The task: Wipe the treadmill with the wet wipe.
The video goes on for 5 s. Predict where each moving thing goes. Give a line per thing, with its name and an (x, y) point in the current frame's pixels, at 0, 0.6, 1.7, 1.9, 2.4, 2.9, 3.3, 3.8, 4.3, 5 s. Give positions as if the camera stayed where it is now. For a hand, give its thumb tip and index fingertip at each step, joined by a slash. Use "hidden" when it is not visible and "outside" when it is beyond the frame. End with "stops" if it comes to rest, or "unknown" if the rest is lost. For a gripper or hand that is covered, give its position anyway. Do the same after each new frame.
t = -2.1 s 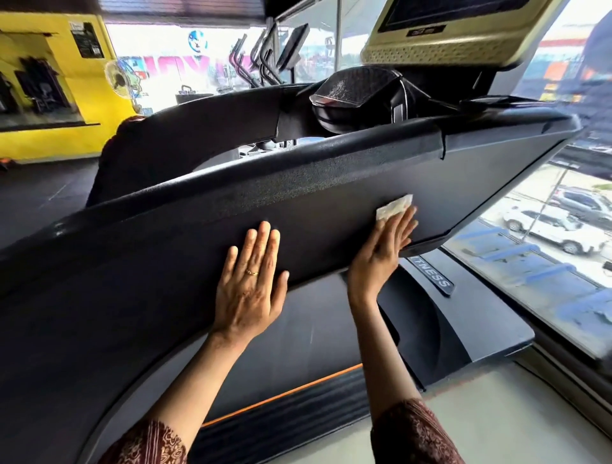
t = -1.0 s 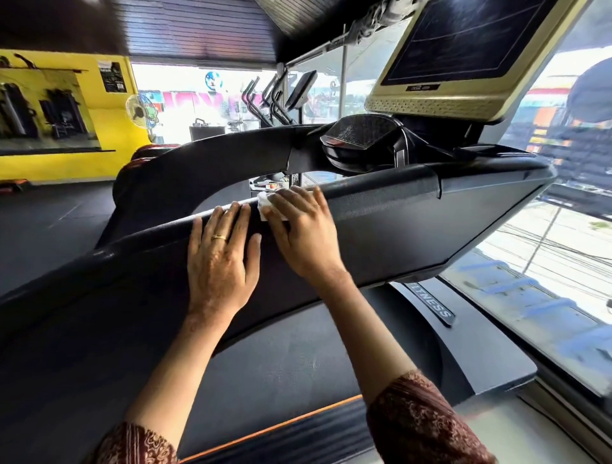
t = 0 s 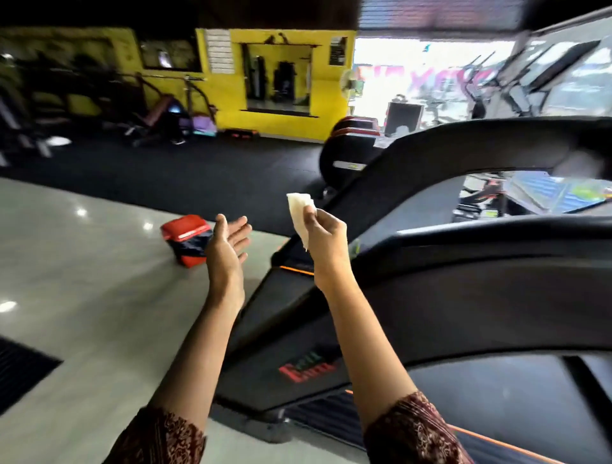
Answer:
white wet wipe: (300, 216) (129, 203) (232, 154) (261, 163) (316, 160) (382, 133) (430, 92) (524, 109) (604, 116) (605, 120)
left hand: (212, 219)/(242, 218) (56, 193)/(89, 196) (216, 141)/(227, 147) (251, 148)/(261, 156) (314, 146)/(320, 153) (381, 123)/(387, 132) (428, 82)/(435, 88) (522, 89)/(532, 98) (590, 101)/(603, 107) (578, 106)/(577, 115)
right hand: (298, 209)/(293, 234) (130, 191)/(125, 206) (235, 152)/(228, 156) (265, 160)/(259, 163) (323, 158)/(313, 160) (386, 131)/(381, 133) (436, 90)/(422, 94) (537, 97)/(526, 111) (610, 107)/(597, 124) (609, 119)/(599, 124)

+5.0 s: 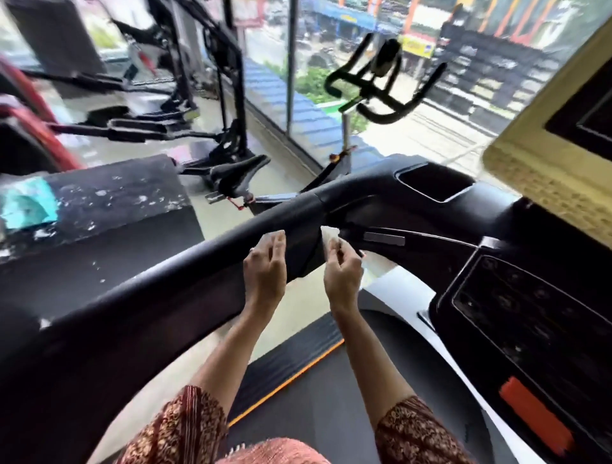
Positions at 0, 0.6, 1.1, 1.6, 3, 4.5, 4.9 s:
white wet wipe: (330, 239) (305, 228) (281, 235) (305, 223) (328, 248) (285, 273) (281, 270)
left hand: (282, 235)/(287, 233) (255, 248)/(249, 231) (257, 252)/(252, 238) (253, 265)/(248, 244) (281, 274)/(280, 259) (220, 314)/(208, 303) (221, 314)/(207, 304)
right hand: (334, 239)/(323, 243) (290, 231)/(287, 215) (276, 247)/(271, 225) (300, 239)/(303, 220) (326, 255)/(333, 240) (278, 283)/(281, 272) (278, 282)/(280, 267)

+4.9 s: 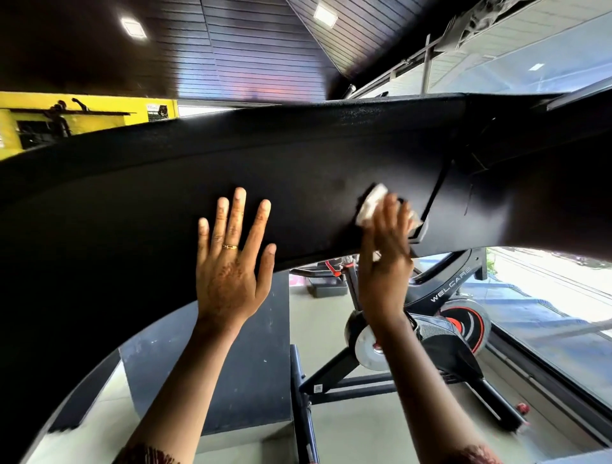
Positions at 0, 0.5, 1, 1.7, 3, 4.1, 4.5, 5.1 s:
white wet wipe: (378, 207) (338, 179) (312, 147) (395, 111) (250, 121) (217, 138) (178, 189) (242, 208)
left hand: (268, 237)/(255, 196) (253, 210)/(229, 167) (261, 180)/(236, 132) (261, 181)/(236, 135) (195, 186)/(164, 138) (100, 199)/(57, 150) (98, 261)/(69, 212) (93, 290)/(68, 248)
right hand: (369, 228)/(377, 206) (331, 205)/(323, 167) (328, 166)/(312, 140) (392, 131)/(402, 104) (226, 149)/(222, 111) (217, 170)/(206, 128) (200, 212)/(177, 172) (212, 239)/(213, 196)

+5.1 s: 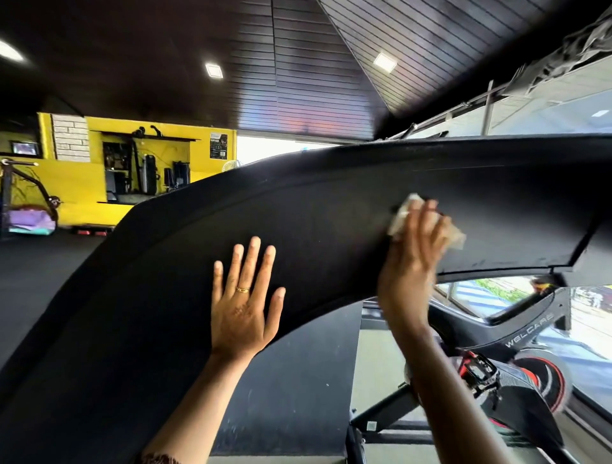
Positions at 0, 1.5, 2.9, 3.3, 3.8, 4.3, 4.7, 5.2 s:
white wet wipe: (418, 221) (323, 263) (329, 259) (295, 251) (280, 212) (227, 182) (129, 217) (107, 240)
left hand: (279, 280)/(265, 242) (269, 292)/(257, 253) (267, 300)/(256, 260) (267, 300)/(256, 260) (224, 261)/(206, 223) (168, 266)/(137, 229) (108, 300)/(76, 268) (75, 339)/(39, 310)
right hand: (381, 247)/(390, 209) (325, 288)/(308, 254) (318, 284)/(311, 244) (291, 278)/(282, 241) (301, 241)/(278, 193) (213, 210)/(203, 180) (112, 258)/(112, 221) (78, 287)/(73, 250)

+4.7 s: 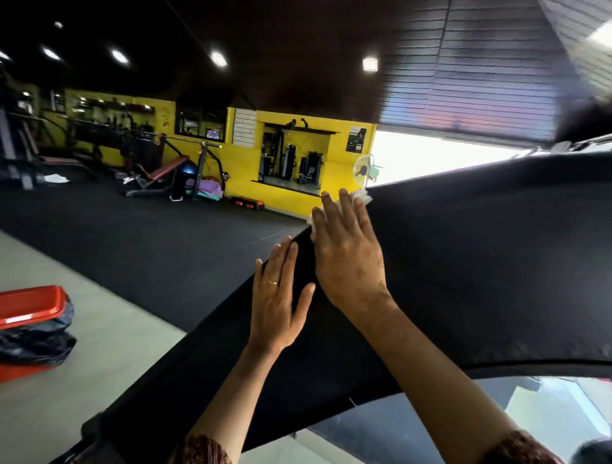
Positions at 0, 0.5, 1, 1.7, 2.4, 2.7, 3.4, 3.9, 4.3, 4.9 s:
white wet wipe: (340, 205) (318, 223) (296, 293) (380, 322) (501, 347) (420, 351) (510, 253) (468, 260) (512, 178) (542, 226)
left hand: (309, 278)/(290, 243) (276, 302)/(256, 269) (285, 327)/(253, 298) (312, 390)/(285, 353) (382, 362)/(355, 318) (384, 363)/(358, 320) (365, 297)/(333, 259) (370, 283)/(343, 239) (394, 259)/(371, 213) (480, 276)/(463, 222)
right hand: (319, 241)/(325, 207) (292, 260)/(290, 226) (298, 325)/(281, 296) (374, 352)/(352, 316) (491, 364)/(477, 323) (434, 364)/(414, 324) (487, 277)/(495, 229) (459, 276)/(440, 244) (494, 199)/(499, 166) (553, 258)/(557, 212)

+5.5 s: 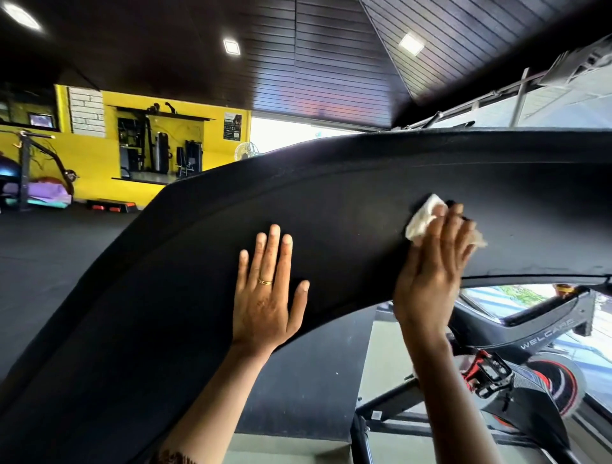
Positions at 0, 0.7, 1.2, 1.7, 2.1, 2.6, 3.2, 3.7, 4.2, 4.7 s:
white wet wipe: (431, 221) (431, 259) (479, 220) (487, 147) (490, 135) (589, 143) outside hidden hidden hidden
left hand: (301, 273)/(279, 234) (299, 275)/(279, 233) (385, 197)/(376, 148) (452, 134)/(431, 130) (482, 123)/(438, 146) (604, 138)/(561, 154) outside unknown
right hand: (404, 244)/(416, 212) (429, 277)/(436, 247) (459, 242)/(469, 212) (490, 163)/(484, 132) (501, 134)/(484, 136) outside/(604, 148) outside unknown

